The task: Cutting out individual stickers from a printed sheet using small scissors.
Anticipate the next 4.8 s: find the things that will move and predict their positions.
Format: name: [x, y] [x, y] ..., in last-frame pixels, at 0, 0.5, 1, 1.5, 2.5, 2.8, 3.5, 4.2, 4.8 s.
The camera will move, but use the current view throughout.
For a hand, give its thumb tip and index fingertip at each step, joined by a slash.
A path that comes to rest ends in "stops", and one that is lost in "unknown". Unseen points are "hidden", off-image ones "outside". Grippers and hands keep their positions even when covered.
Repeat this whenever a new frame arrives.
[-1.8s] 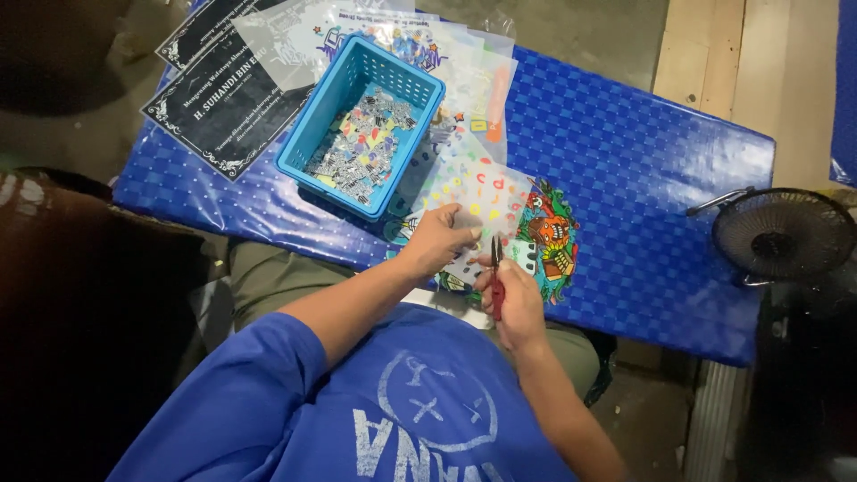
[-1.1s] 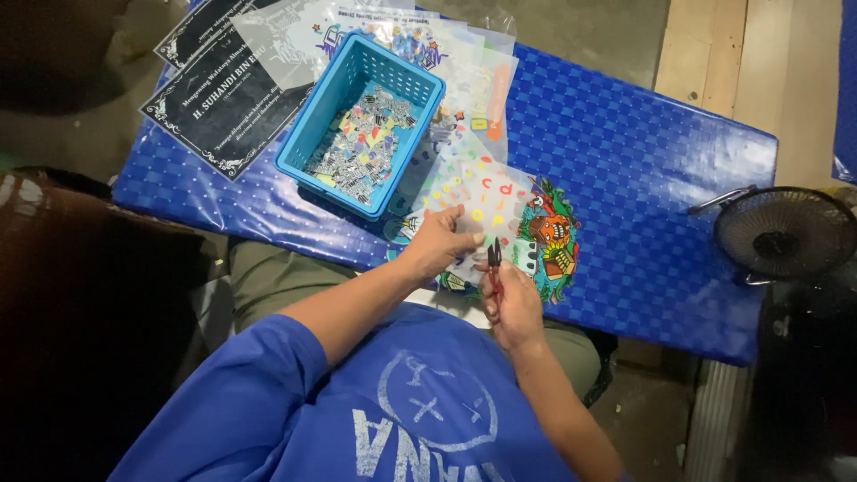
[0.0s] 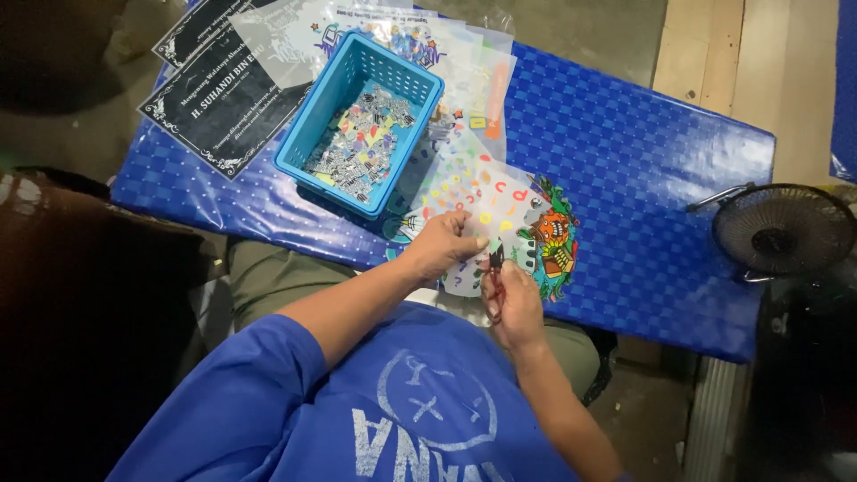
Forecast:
small red-handled scissors: [497, 273] [497, 268] [497, 270] [497, 274] [497, 272] [498, 277] [509, 286] stops
translucent sticker sheet with colorful letters: [491, 228] [490, 228] [489, 229] [490, 233] [494, 239] [496, 250] [506, 260] stops
left hand: [478, 240]/[478, 227] [484, 244]/[480, 230] [482, 246]/[482, 236] [481, 250]/[484, 241] [477, 249]/[480, 239] [474, 253]/[486, 238] [479, 262]/[491, 254] stops
right hand: [505, 263]/[479, 272] [502, 261]/[482, 269] [500, 261]/[481, 272] [501, 264]/[480, 274] [503, 268]/[484, 278] [502, 270]/[502, 307] [510, 288]/[512, 303] stops

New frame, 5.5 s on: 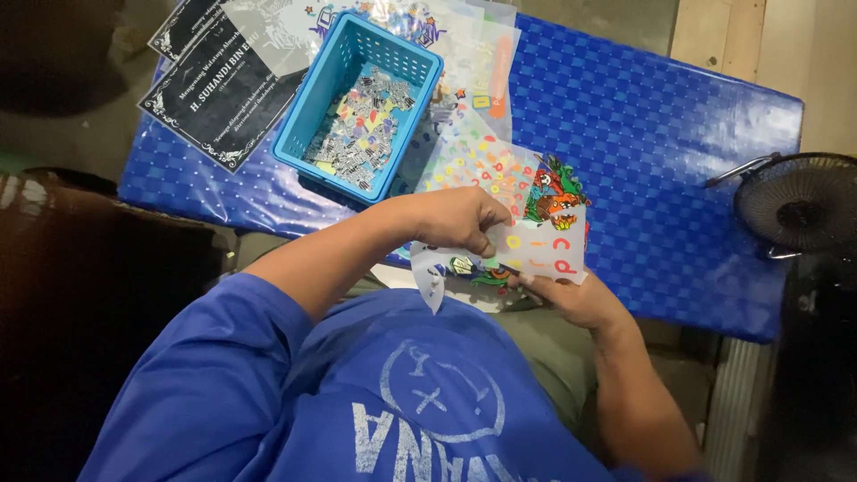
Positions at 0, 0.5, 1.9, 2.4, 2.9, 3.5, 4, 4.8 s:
small red-handled scissors: [517, 274] [513, 262] [517, 259] [513, 254] [517, 247] stops
translucent sticker sheet with colorful letters: [512, 248] [511, 210] stops
left hand: [485, 253]/[506, 243] [502, 226]/[497, 214] [501, 237]/[497, 224] [503, 233]/[496, 221] stops
right hand: [522, 285]/[521, 294] [518, 250]/[495, 258] [528, 244]/[504, 271] [519, 247]/[500, 258] stops

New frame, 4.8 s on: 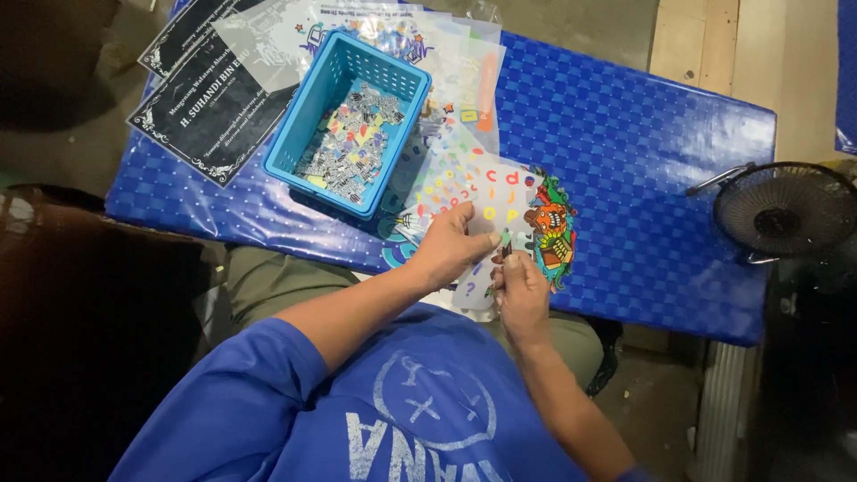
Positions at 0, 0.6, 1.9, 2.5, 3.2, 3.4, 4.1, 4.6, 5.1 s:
translucent sticker sheet with colorful letters: [494, 224] [497, 225] [503, 227] [513, 231] [503, 232] [506, 232] [501, 232] [509, 228] [494, 227]
left hand: [494, 241]/[488, 228] [492, 245]/[489, 232] [491, 241]/[493, 210] [477, 229]/[479, 221] [475, 231]/[479, 228] [476, 233]/[480, 228] [474, 238]/[481, 233] [485, 245]/[479, 249] [492, 249]/[484, 249]

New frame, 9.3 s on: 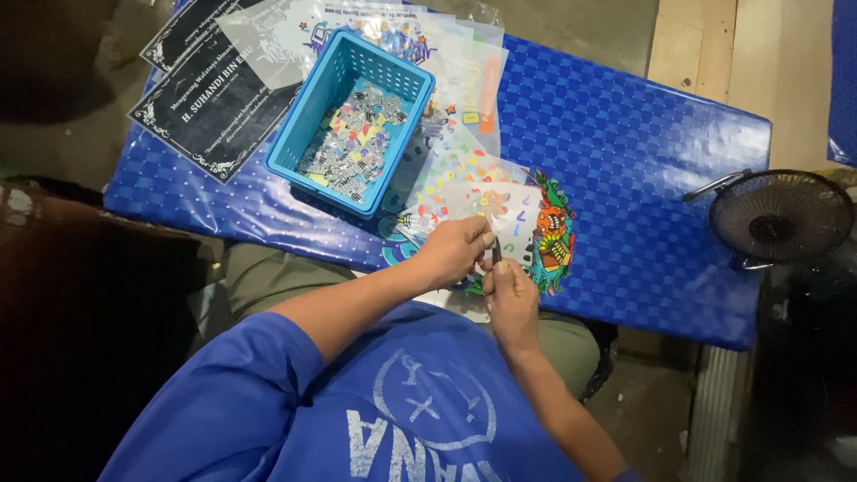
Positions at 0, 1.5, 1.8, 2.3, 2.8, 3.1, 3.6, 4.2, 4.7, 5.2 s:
small red-handled scissors: [497, 254] [501, 253] [501, 252] [501, 253] [498, 256] [495, 259] [496, 257] [517, 239] [526, 237] [529, 293]
translucent sticker sheet with colorful letters: [497, 221] [497, 223] [499, 223] [501, 224] [504, 229] [504, 231] [506, 230] [523, 219] [497, 223] [488, 225]
small cut-out sticker: hidden hidden hidden hidden hidden hidden hidden hidden [496, 201] [370, 139]
left hand: [491, 237]/[490, 248] [492, 247]/[496, 251] [491, 248]/[495, 252] [491, 251]/[493, 256] [490, 253]/[488, 258] [481, 251]/[479, 257] [484, 251]/[481, 254] [504, 228]/[501, 232] [495, 202]/[494, 205] [381, 151]/[376, 157]
right hand: [502, 261]/[482, 273] [507, 261]/[489, 283] [508, 261]/[489, 281] [508, 259]/[492, 288] [503, 265]/[484, 281] [502, 268]/[482, 277] [501, 266]/[482, 275] [523, 249]/[503, 256] [531, 249]/[513, 260] [537, 294]/[525, 297]

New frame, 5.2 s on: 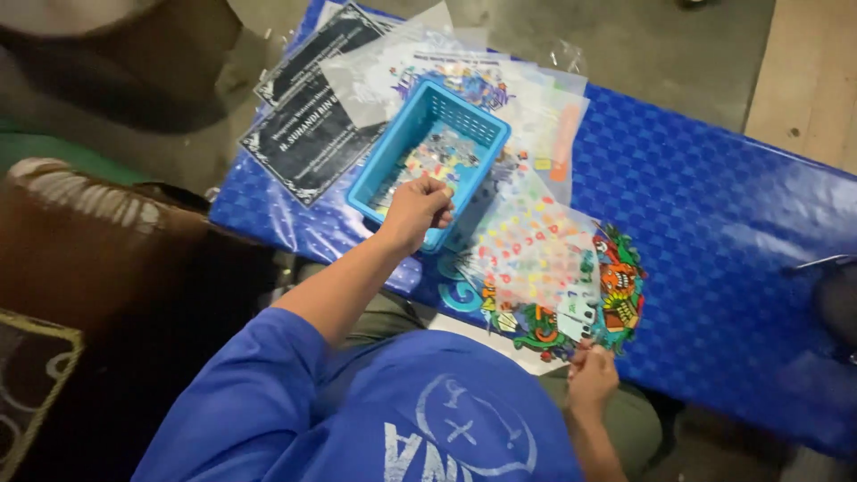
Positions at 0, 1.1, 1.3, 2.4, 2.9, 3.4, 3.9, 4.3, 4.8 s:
small red-handled scissors: [584, 348] [570, 351] [580, 342] hidden hidden [565, 297] [565, 297] [565, 297] hidden
left hand: [449, 192]/[444, 197] [480, 289]/[489, 279] [497, 296]/[511, 273] [492, 277]/[492, 236] [505, 300]/[514, 271] [506, 296]/[514, 269] [495, 303]/[510, 268] [501, 290]/[507, 280] [498, 318]/[526, 302]
right hand: [593, 351]/[579, 351] [596, 345]/[581, 336] [578, 343]/[579, 331] [543, 331]/[551, 317] [543, 332]/[550, 319] [547, 303]/[562, 282] [563, 311]/[562, 289] [560, 306]/[571, 286] [556, 331]/[565, 317]

